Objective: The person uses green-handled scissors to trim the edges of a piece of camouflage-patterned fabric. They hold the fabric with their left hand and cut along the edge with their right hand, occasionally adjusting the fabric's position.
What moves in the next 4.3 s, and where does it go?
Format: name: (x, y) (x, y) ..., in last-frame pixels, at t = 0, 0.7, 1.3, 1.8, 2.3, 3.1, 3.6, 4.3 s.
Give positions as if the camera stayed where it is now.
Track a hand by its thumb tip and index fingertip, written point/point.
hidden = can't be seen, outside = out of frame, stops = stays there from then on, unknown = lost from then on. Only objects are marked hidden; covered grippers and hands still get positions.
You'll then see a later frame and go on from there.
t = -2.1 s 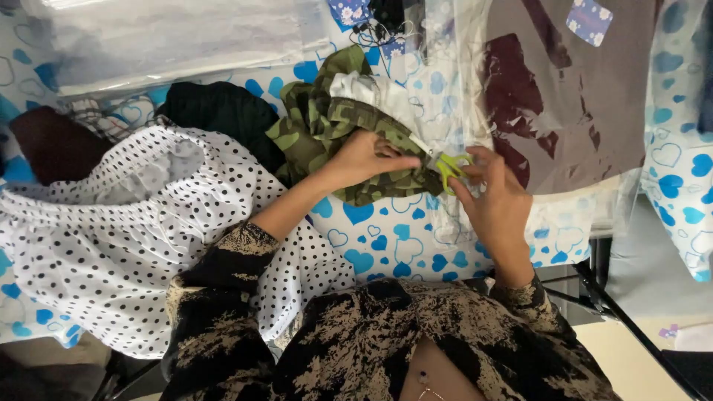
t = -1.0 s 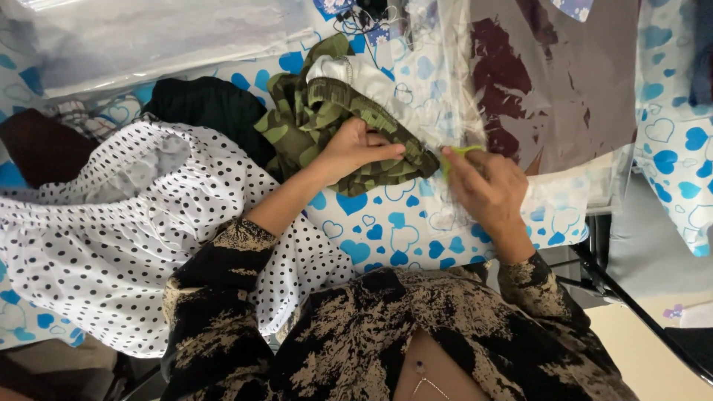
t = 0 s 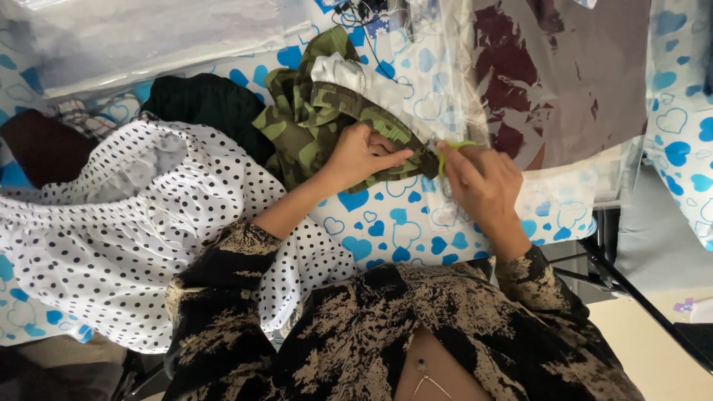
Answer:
left hand: (410, 153)/(394, 165) (413, 164)/(384, 162) (407, 149)/(391, 158) (401, 152)/(389, 170) (397, 145)/(376, 149) (407, 154)/(380, 159) (412, 156)/(385, 163) (415, 158)/(382, 167)
right hand: (448, 154)/(443, 146) (443, 153)/(437, 148) (444, 156)/(453, 158) (438, 157)/(448, 150) (435, 163)/(456, 148) (433, 150)/(454, 144) (442, 146)/(460, 146) (446, 143)/(453, 135)

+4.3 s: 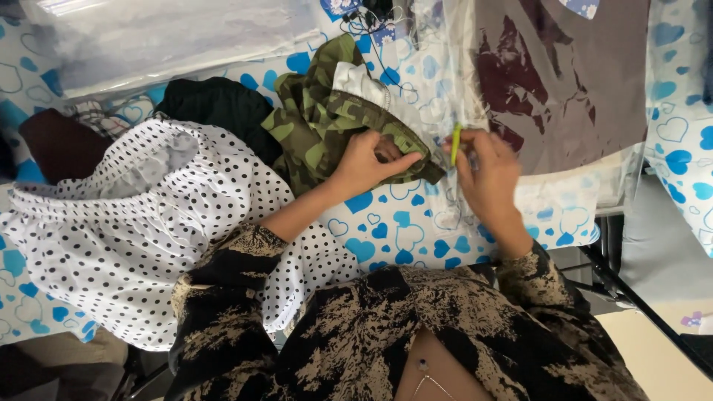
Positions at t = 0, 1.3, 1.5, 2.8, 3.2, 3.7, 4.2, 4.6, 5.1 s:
green-handled scissors: (455, 148) (444, 177) (447, 145) (436, 150) (434, 153) (437, 135) (441, 139) (444, 142) (438, 145)
camouflage fabric garment: (342, 117) (321, 115) (315, 118) (337, 118) stops
left hand: (419, 160)/(386, 169) (319, 134)/(275, 76) (381, 166)/(377, 154) (401, 147)/(394, 115) (398, 155)/(391, 132) (409, 156)/(389, 148) (410, 157)/(388, 150) (410, 161)/(392, 154) (411, 162)/(392, 146)
right hand: (450, 146)/(456, 138) (424, 189)/(425, 179) (439, 153)/(440, 143) (436, 158)/(465, 155) (436, 159)/(463, 157) (444, 142)/(459, 144) (445, 147)/(462, 148) (450, 147)/(469, 150) (442, 151)/(460, 152)

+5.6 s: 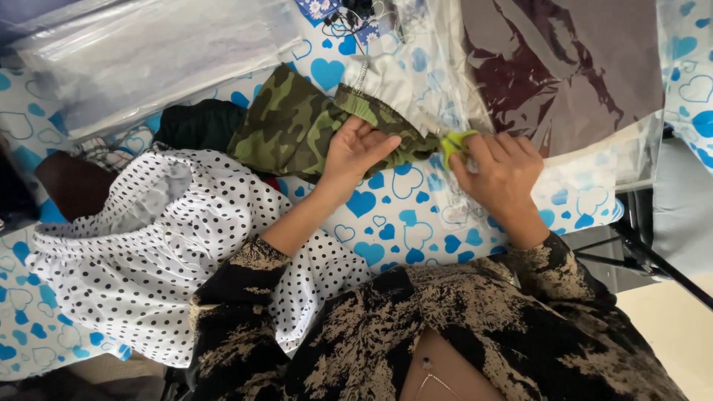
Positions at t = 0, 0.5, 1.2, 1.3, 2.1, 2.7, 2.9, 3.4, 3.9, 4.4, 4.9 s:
green-handled scissors: (443, 141) (432, 144) (482, 119) (513, 97) (545, 89) (465, 137) (437, 177) (446, 160) (441, 103) (418, 101) (429, 92)
camouflage fabric garment: (330, 126) (328, 125) (355, 125) (369, 125) (402, 147) (341, 132) (336, 133) (307, 143) (329, 135) (328, 132) (332, 130)
left hand: (389, 143)/(382, 122) (384, 145)/(378, 117) (341, 114)/(338, 84) (370, 150)/(363, 126) (379, 149)/(386, 127) (423, 175)/(409, 166) (391, 127)/(399, 107) (177, 89)/(202, 55) (352, 100)/(346, 92) (362, 110)/(361, 130) (364, 122)/(363, 106)
right hand: (449, 147)/(470, 150) (440, 153)/(456, 153) (454, 132)/(457, 133) (482, 113)/(480, 93) (521, 124)/(499, 118) (444, 150)/(447, 142) (419, 184)/(424, 184) (425, 181)/(419, 183) (441, 120)/(448, 109) (431, 104)/(446, 90) (443, 85)/(456, 83)

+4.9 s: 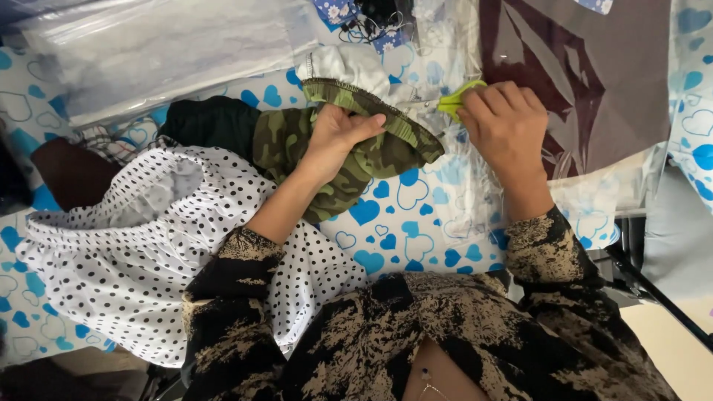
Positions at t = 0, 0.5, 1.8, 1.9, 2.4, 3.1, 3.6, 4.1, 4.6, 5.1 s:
green-handled scissors: (442, 105) (433, 113) (437, 113) (423, 119) (434, 114) (430, 112) (416, 122) (423, 115) (444, 116) (437, 112)
camouflage fabric garment: (340, 134) (341, 133) (343, 136) (342, 137) (343, 136) (342, 134) (339, 134) (340, 132) (344, 134) (333, 120)
left hand: (372, 128)/(372, 113) (377, 129)/(374, 105) (372, 132)/(370, 111) (372, 132)/(370, 109) (381, 136)/(374, 107) (384, 134)/(373, 105) (389, 137)/(377, 103) (393, 137)/(382, 103) (393, 132)/(393, 117) (364, 114)/(351, 81)
right hand: (457, 99)/(470, 98) (441, 109)/(461, 107) (443, 114)/(462, 113) (431, 126)/(453, 118) (442, 115)/(458, 115) (434, 111)/(453, 114) (420, 125)/(443, 121) (429, 119)/(448, 119) (422, 116)/(425, 107) (435, 118)/(440, 106)

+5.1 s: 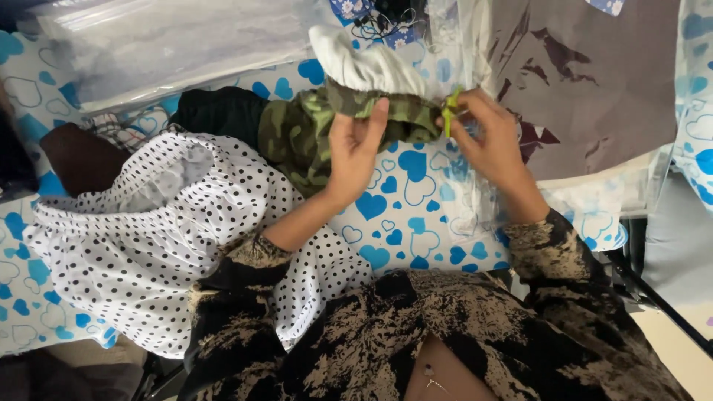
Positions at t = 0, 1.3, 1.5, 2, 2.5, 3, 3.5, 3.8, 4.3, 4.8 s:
green-handled scissors: (449, 110) (448, 103) (438, 110) (425, 138) (462, 111) (438, 113) (445, 106) (438, 108) (451, 111) (448, 114)
left hand: (377, 110)/(365, 77) (400, 128)/(389, 97) (403, 127)/(391, 94) (412, 129)/(403, 93) (364, 107)/(392, 129) (399, 119)/(367, 158) (393, 125)/(389, 130) (388, 124)/(386, 118) (390, 123)/(388, 108) (408, 119)/(405, 120)
right hand: (447, 116)/(452, 104) (461, 99)/(472, 104) (445, 112)/(468, 107) (420, 145)/(427, 144) (453, 118)/(455, 111) (446, 115)/(462, 107) (456, 106)/(470, 110) (451, 110)/(464, 112) (453, 116)/(472, 114) (443, 118)/(459, 106)

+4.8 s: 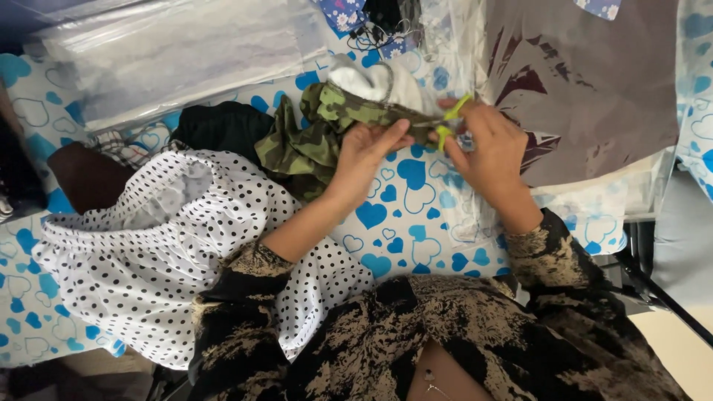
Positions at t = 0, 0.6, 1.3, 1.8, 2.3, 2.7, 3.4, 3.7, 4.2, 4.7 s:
green-handled scissors: (444, 123) (423, 195) (380, 206) (386, 200) (455, 191) (453, 115) (461, 99) (442, 109) (445, 101) (456, 95)
camouflage fabric garment: (340, 124) (328, 131) (345, 121) (344, 122) (295, 182) (359, 143) (355, 146) (359, 142) stops
left hand: (405, 127)/(402, 127) (272, 56)/(310, 48) (356, 84)/(345, 81) (357, 90)/(353, 77) (262, 208)/(235, 224) (330, 89)/(305, 95) (396, 116)/(355, 139) (388, 116)/(383, 98) (392, 122)/(384, 115) (404, 126)/(383, 127)
right hand: (439, 126)/(455, 114) (422, 192)/(416, 189) (393, 192)/(385, 191) (396, 189)/(388, 186) (444, 193)/(437, 192) (440, 124)/(438, 112) (449, 116)/(452, 102) (454, 110)/(473, 89) (467, 92)/(481, 93) (470, 91)/(482, 96)

